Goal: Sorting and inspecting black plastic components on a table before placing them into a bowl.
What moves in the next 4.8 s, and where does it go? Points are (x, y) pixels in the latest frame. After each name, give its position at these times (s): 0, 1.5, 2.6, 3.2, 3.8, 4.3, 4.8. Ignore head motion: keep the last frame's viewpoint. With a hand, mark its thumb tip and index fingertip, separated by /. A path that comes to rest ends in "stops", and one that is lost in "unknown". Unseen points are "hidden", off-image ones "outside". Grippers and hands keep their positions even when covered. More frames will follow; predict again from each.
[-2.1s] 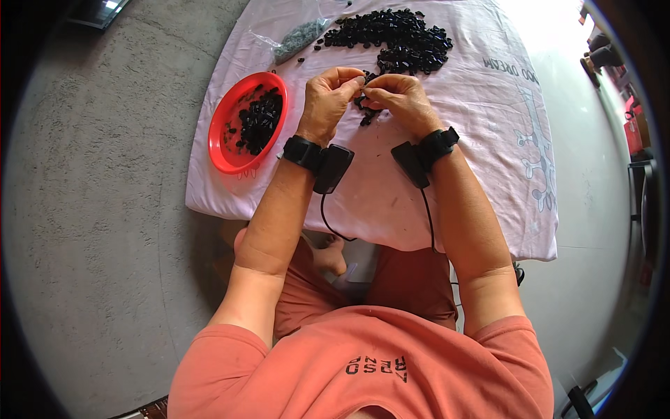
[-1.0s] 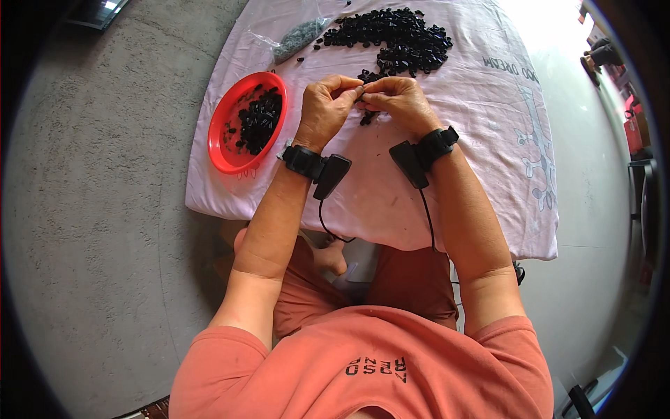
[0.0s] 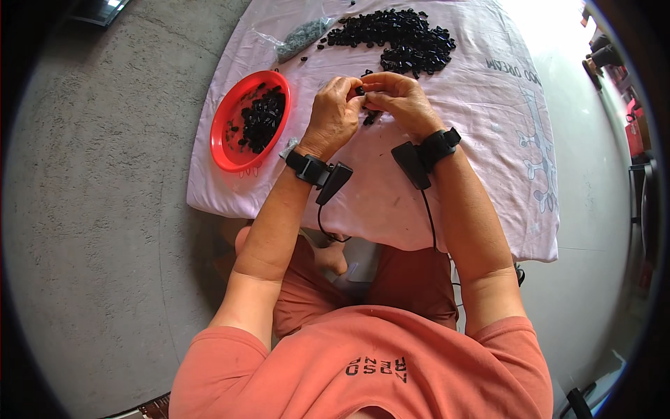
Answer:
left hand: (357, 97)/(360, 86) (348, 104)/(354, 100) (333, 88)/(333, 89) (340, 103)/(339, 102) (358, 86)/(360, 83) (361, 85)/(363, 82) (352, 85)/(353, 79)
right hand: (368, 93)/(360, 82) (397, 70)/(391, 69) (375, 77)/(371, 79) (371, 89)/(365, 88) (369, 92)/(360, 88) (370, 91)/(361, 88) (379, 80)/(372, 78)

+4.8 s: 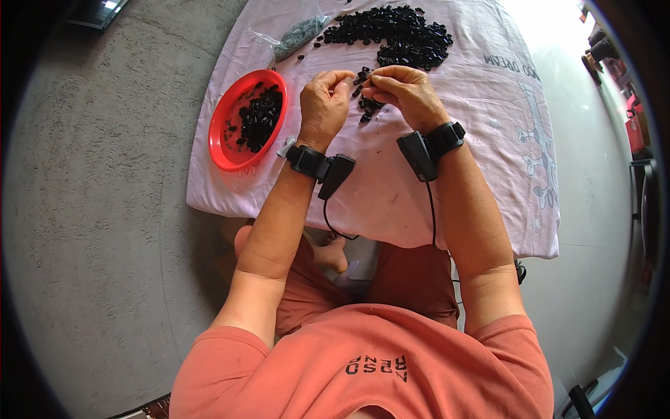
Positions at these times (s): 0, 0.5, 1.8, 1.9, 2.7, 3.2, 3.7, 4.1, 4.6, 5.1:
left hand: (350, 82)/(351, 76) (359, 99)/(363, 94) (356, 82)/(363, 79) (354, 81)/(364, 80) (355, 82)/(360, 81) (354, 83)/(358, 80) (355, 83)/(357, 81) (358, 90)/(358, 82) stops
right hand: (377, 76)/(370, 75) (401, 62)/(394, 59) (373, 83)/(367, 82) (369, 86)/(363, 86) (366, 88)/(362, 89) (366, 91)/(360, 85) (364, 91)/(362, 84) (365, 89)/(364, 84) (366, 86)/(359, 76) (361, 89)/(351, 79)

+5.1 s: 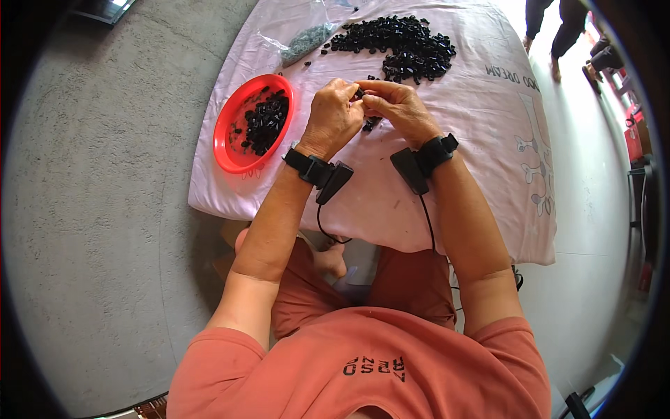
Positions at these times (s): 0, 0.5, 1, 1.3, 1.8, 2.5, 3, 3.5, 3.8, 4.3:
small black plastic component: (358, 94) (346, 86) hidden hidden hidden hidden hidden hidden hidden hidden
left hand: (357, 101)/(359, 91) (348, 91)/(345, 86) (276, 117)/(267, 117) (264, 123)/(261, 117) (342, 91)/(345, 87) (329, 73)/(316, 62) (359, 55)/(342, 44) (317, 38)/(311, 45) (310, 39)/(309, 41) (350, 37)/(338, 31)
right hand: (365, 96)/(355, 86) (378, 81)/(368, 73) (400, 75)/(395, 73) (415, 71)/(408, 68) (415, 73)/(408, 69) (407, 74)/(405, 70) (410, 80)/(407, 76) (410, 80)/(408, 76) (412, 78)/(407, 74) (418, 78)/(411, 72)

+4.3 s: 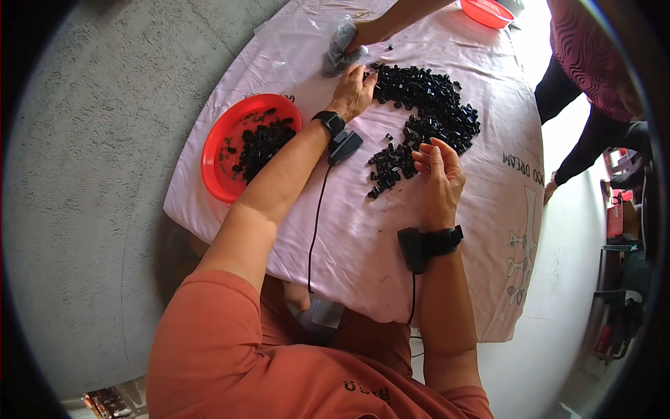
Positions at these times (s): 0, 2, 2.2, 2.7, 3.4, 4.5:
left hand: (376, 76)/(365, 64) (322, 70)/(315, 67) (324, 74)/(318, 70) (360, 127)/(368, 122) (359, 97)/(366, 91) (416, 94)/(415, 84)

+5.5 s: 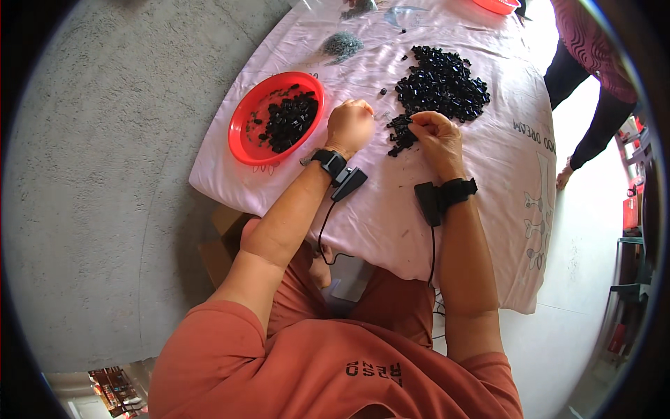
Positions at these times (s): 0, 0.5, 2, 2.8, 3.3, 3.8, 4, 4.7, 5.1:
left hand: (371, 117)/(368, 114) (372, 115)/(369, 113) (384, 124)/(387, 120) (401, 113)/(401, 118) (359, 118)/(360, 114) (358, 121)/(361, 115) (358, 121)/(361, 114) (394, 117)/(397, 113) (392, 119)/(395, 117)
right hand: (414, 124)/(414, 118) (418, 120)/(418, 117) (440, 111)/(435, 104) (410, 118)/(407, 113) (417, 113)/(412, 108) (409, 122)/(404, 115) (408, 122)/(402, 116) (404, 125)/(396, 121) (402, 127)/(395, 123)

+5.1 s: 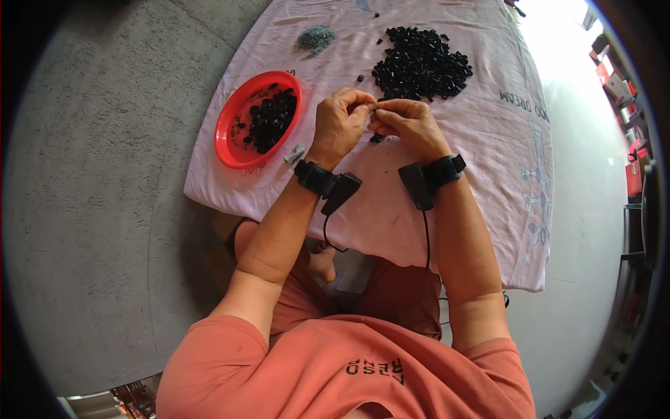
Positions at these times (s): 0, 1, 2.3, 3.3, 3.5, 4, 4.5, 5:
small black plastic component: (360, 78) (363, 80) (372, 107) (374, 113) (371, 113) (364, 116) (361, 118) hidden
left hand: (369, 105)/(372, 102) (361, 79)/(362, 77) (367, 106)/(371, 102) (372, 118)/(375, 107) (374, 124)/(376, 108) (363, 125)/(365, 109) (360, 122)/(361, 110) (295, 109)/(294, 103)
right hand: (381, 112)/(374, 108) (388, 104)/(381, 103) (377, 114)/(371, 107) (374, 119)/(373, 105) (374, 119)/(372, 104) (368, 122)/(360, 110) (369, 118)/(362, 109) (410, 92)/(405, 88)

